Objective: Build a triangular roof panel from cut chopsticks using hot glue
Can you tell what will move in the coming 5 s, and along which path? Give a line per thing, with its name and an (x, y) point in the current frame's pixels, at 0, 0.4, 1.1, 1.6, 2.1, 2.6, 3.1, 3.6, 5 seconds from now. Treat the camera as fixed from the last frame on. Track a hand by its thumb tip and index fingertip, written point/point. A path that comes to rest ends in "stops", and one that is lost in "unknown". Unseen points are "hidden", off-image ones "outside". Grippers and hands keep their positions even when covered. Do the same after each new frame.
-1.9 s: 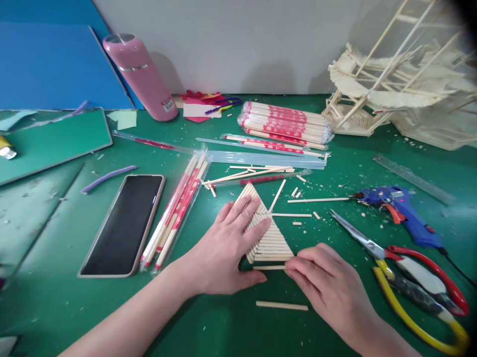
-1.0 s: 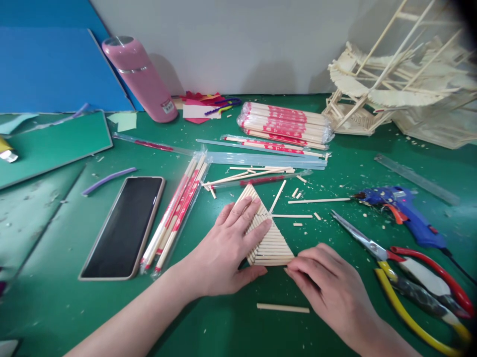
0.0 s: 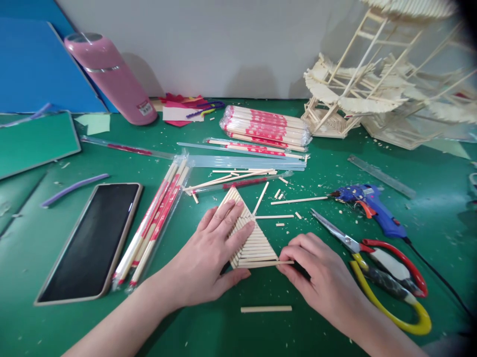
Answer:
short cut chopstick piece: (258, 260) (258, 260) (258, 260) (258, 260) (258, 260) (258, 260) (258, 260) (258, 260) (265, 280)
long cut chopstick piece: (267, 264) (266, 266) (266, 264) (267, 265) (267, 268) (263, 268) (260, 267) (260, 268) (269, 287)
right hand: (286, 262)/(285, 269) (285, 263)/(286, 273) (284, 264)/(283, 266) (283, 266)/(283, 267) (282, 270)/(282, 274) (282, 270)/(277, 274) (281, 265)/(277, 270) (282, 266)/(275, 270) (291, 278)/(284, 285)

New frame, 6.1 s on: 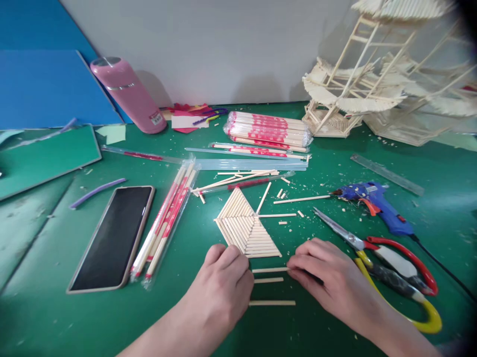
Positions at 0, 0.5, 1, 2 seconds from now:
short cut chopstick piece: (268, 270) (267, 267) (265, 260) (261, 258)
left hand: (250, 280)/(246, 296) (250, 267)/(246, 281) (251, 261)/(249, 273) (240, 259)/(247, 257)
right hand: (296, 269)/(290, 274) (300, 278)/(288, 271) (285, 260)/(282, 262) (283, 260)/(284, 265)

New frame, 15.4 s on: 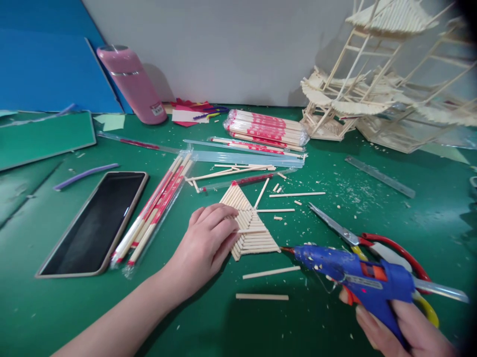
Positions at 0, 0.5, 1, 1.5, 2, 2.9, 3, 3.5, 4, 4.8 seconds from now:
short cut chopstick piece: (250, 231) (248, 231) (256, 243) (250, 261) (255, 258) (286, 228) (288, 230) (288, 233) (262, 253) (265, 249)
long cut chopstick piece: (271, 272) (271, 272) (271, 272) (271, 272) (271, 272) (276, 256) (279, 255) (282, 274) (259, 286) (259, 286)
medium cut chopstick piece: (262, 297) (262, 297) (262, 297) (262, 297) (266, 286) (272, 268) (273, 267) (274, 278) (251, 291) (251, 291)
left hand: (236, 233)/(241, 234) (236, 233)/(240, 236) (237, 249)/(246, 252) (243, 265)/(249, 260) (235, 262)/(243, 243) (263, 278)/(266, 271) (266, 279)/(268, 268) (259, 280)/(263, 282) (246, 293)/(251, 299) (206, 258)/(217, 256)

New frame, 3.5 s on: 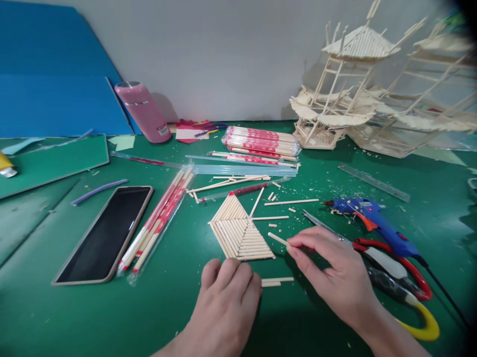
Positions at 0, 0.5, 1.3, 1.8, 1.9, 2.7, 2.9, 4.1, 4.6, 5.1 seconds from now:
short cut chopstick piece: (279, 239) (256, 259) (260, 255) (271, 240) (272, 241) (263, 271) (252, 264) (247, 263) (248, 262) (254, 261)
long cut chopstick piece: (274, 280) (252, 291) stops
medium cut chopstick piece: (269, 285) (246, 298) stops
left hand: (253, 287)/(259, 289) (241, 300)/(247, 306) (203, 264)/(213, 262) (222, 249)/(234, 249) (222, 249)/(234, 249) (224, 267)/(237, 265) (219, 259)/(237, 253) (224, 260)/(237, 256) (226, 260)/(239, 257) (229, 264)/(241, 257)
right hand: (296, 250)/(290, 248) (275, 262)/(265, 262) (277, 261)/(269, 256) (286, 249)/(279, 244) (287, 250)/(280, 244) (283, 273)/(272, 275) (274, 263)/(263, 272) (269, 263)/(255, 266) (271, 262)/(256, 265) (276, 262)/(271, 252)

